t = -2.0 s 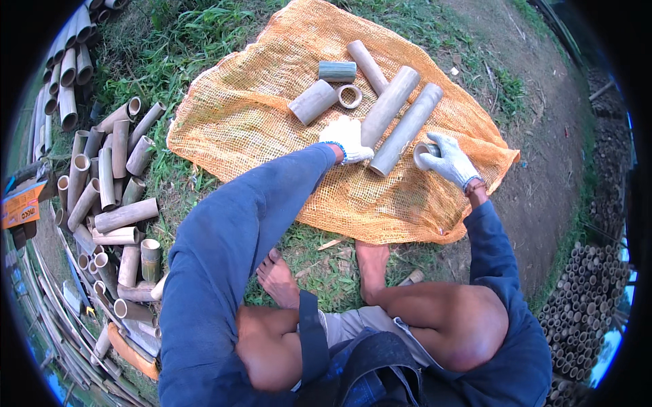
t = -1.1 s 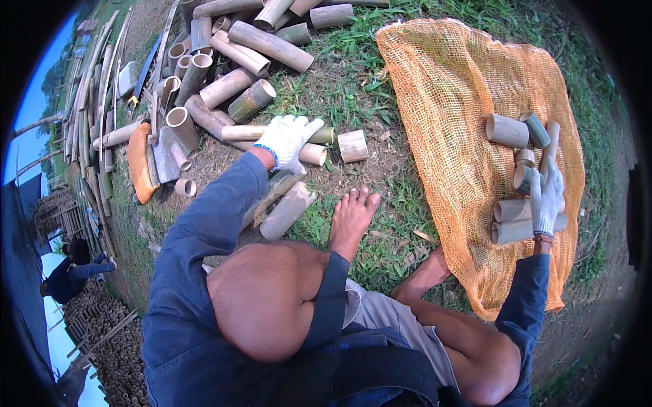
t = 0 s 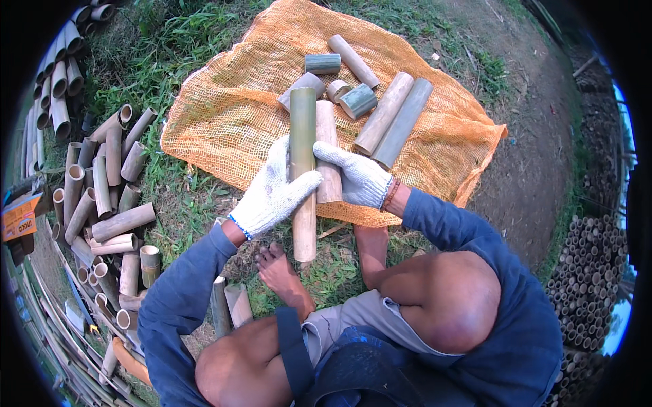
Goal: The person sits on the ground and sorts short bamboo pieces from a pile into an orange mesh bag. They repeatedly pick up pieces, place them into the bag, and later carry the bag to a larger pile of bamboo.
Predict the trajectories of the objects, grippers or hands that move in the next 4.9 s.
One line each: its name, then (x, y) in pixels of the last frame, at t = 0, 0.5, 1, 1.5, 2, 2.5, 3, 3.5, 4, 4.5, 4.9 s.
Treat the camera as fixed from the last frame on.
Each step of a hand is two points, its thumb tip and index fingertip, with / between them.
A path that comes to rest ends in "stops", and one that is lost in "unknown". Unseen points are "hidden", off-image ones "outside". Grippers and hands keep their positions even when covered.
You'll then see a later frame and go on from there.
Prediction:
long slim green bamboo tube: (304, 171) (386, 93) (380, 94) stops
pale pinkish bamboo tube: (327, 149) (410, 108) stops
short pale bamboo piece: (225, 234) (225, 234) (225, 234) (243, 215) (353, 59) (335, 61) stops
long dark grey-green bamboo tube: (221, 307) (221, 307) (221, 307) (221, 307) (221, 307) (215, 306) (270, 169) (352, 150) (347, 156) stops
wide pale bamboo tube: (238, 305) (238, 305) (238, 305) (238, 305) (238, 305) (229, 306) (303, 134) (342, 108) (351, 81) (332, 95) (332, 95)
left hand: (318, 175)/(298, 137) (359, 132)/(360, 110) (203, 269)/(187, 248) (255, 235)/(228, 206) (228, 292)/(187, 279) (245, 311)/(199, 286) (291, 144)/(238, 114) (333, 132)/(339, 140) (327, 150)/(328, 152) (313, 143)/(313, 147) (295, 151)/(298, 149)
right hand: (314, 146)/(298, 148) (400, 103)/(401, 100) (410, 112)/(415, 108) (306, 178)/(300, 154) (341, 73)/(348, 52) (332, 115)/(327, 94) (293, 173)/(294, 134) (350, 130)/(353, 107) (354, 108)/(369, 79) (346, 137)/(350, 115) (342, 167)/(339, 143)

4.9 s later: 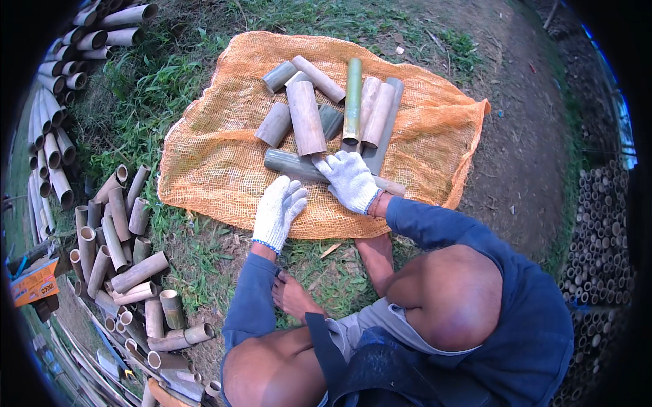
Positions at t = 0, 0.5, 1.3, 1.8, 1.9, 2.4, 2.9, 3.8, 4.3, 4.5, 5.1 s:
long dark grey-green bamboo tube: (332, 174) (335, 159) (376, 143) (401, 134) stops
grey-brown bamboo tube: (140, 272) (140, 272) (149, 266) (152, 282) (186, 266) (345, 168) (402, 124) (408, 117) stops
cream split bamboo tube: (134, 293) (134, 293) (131, 294) (112, 289) (130, 265) (298, 154) (337, 107) (326, 120) stops
mottled dark green bamboo tube: (142, 250) (142, 250) (142, 250) (142, 250) (142, 250) (142, 250) (142, 250) (146, 254) (148, 255) (253, 227) (360, 105)
left hand: (281, 180)/(285, 176) (201, 241)/(200, 233) (130, 266)/(123, 283) (160, 282)/(149, 304) (197, 276)/(172, 293) (316, 194)/(289, 149) (349, 136)/(342, 106) (155, 263)/(134, 257) (177, 263)/(156, 266) (266, 259)/(227, 237) (176, 318)/(166, 327)
right hand: (331, 184)/(322, 163) (351, 167)/(344, 127) (402, 89)/(412, 71) (255, 215)/(223, 170) (247, 243)/(205, 190) (341, 169)/(332, 154) (398, 136)/(415, 123) (384, 109)/(391, 90) (311, 171)/(302, 148) (260, 234)/(250, 208) (350, 99)/(371, 85)

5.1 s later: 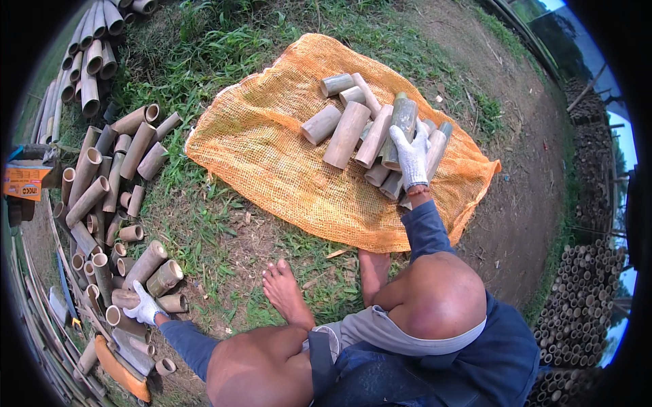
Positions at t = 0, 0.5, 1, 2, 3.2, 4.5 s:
wide brown bamboo tube: (132, 300) (129, 288) (353, 121) (379, 84) stops
stubby green bamboo piece with a node: (164, 278) (164, 278) (164, 278) (228, 269) (365, 84) (365, 84)
short olive-tan bamboo piece: (172, 303) (172, 303) (172, 303) (172, 303) (255, 206) (348, 184)
thick pinkish-grey bamboo tube: (145, 266) (145, 266) (145, 266) (145, 266) (145, 266) (348, 187)
left hand: (148, 281)/(135, 287) (143, 284)/(130, 282) (248, 237)/(224, 217) (239, 256)/(201, 249) (272, 223)/(226, 205) (108, 285)/(115, 299)
right hand: (394, 125)/(412, 120) (385, 138)/(402, 119) (349, 119)/(357, 97) (261, 254)/(251, 228) (311, 150)/(307, 127) (377, 193)/(367, 152)

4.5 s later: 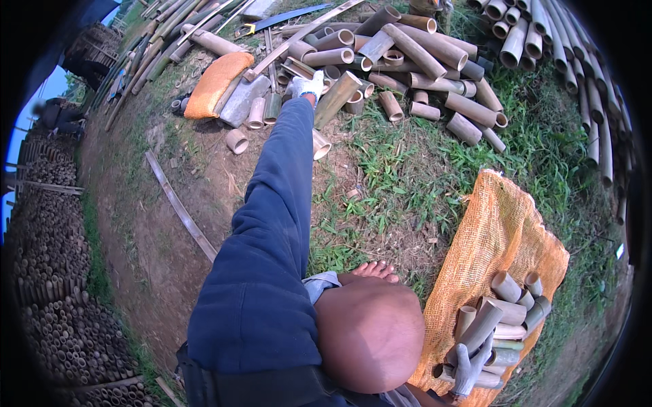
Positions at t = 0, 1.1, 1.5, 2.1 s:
split half bamboo piece: (302, 71) (289, 81) (434, 243) hidden
left hand: (320, 72)/(302, 78) (291, 76)/(295, 75) (400, 261)/(412, 239) (352, 122)/(337, 85)
right hand: (461, 349)/(490, 332) (449, 317)/(473, 311) (429, 291)/(455, 270) (503, 340)/(517, 345)

